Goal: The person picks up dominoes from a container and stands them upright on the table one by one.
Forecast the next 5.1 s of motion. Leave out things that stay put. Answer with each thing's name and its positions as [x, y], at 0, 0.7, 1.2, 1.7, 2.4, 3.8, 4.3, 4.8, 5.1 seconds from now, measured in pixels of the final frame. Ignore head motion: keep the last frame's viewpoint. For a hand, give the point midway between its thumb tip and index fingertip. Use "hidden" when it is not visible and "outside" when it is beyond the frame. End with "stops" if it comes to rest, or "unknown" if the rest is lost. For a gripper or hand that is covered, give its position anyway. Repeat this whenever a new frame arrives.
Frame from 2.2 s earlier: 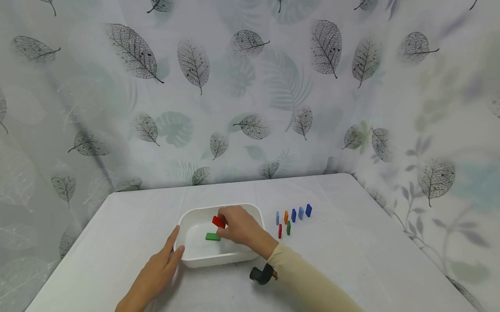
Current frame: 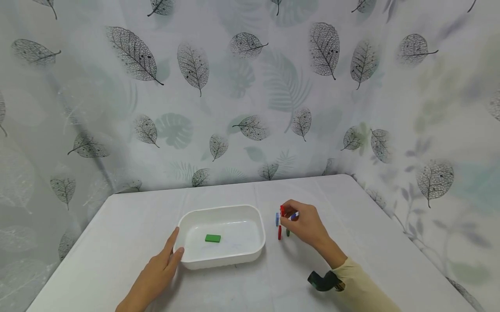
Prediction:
red domino: [282, 211] [293, 213] [297, 218] [297, 222] stops
right hand: [283, 215] [293, 217] [299, 221] [298, 226] [299, 228] [215, 230] [209, 236] [214, 240] [214, 240]

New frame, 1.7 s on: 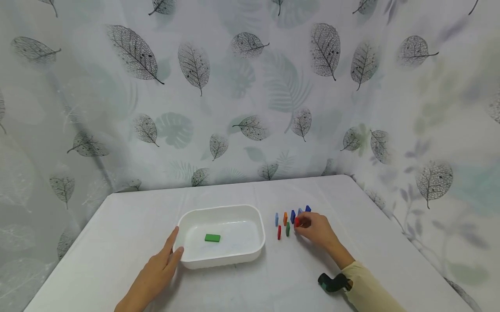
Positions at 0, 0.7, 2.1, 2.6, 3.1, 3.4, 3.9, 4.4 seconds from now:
right hand: [298, 226] [299, 228] [215, 230] [209, 236] [214, 239] [214, 240] [213, 237] [215, 234]

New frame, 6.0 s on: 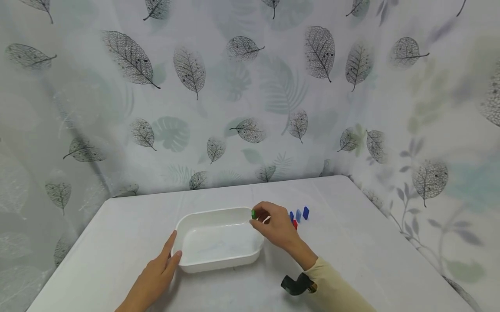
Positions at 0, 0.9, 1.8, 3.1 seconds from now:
green domino: [255, 214] [285, 206] [301, 209] [302, 222]
right hand: [254, 218] [285, 209] [302, 211] [304, 225]

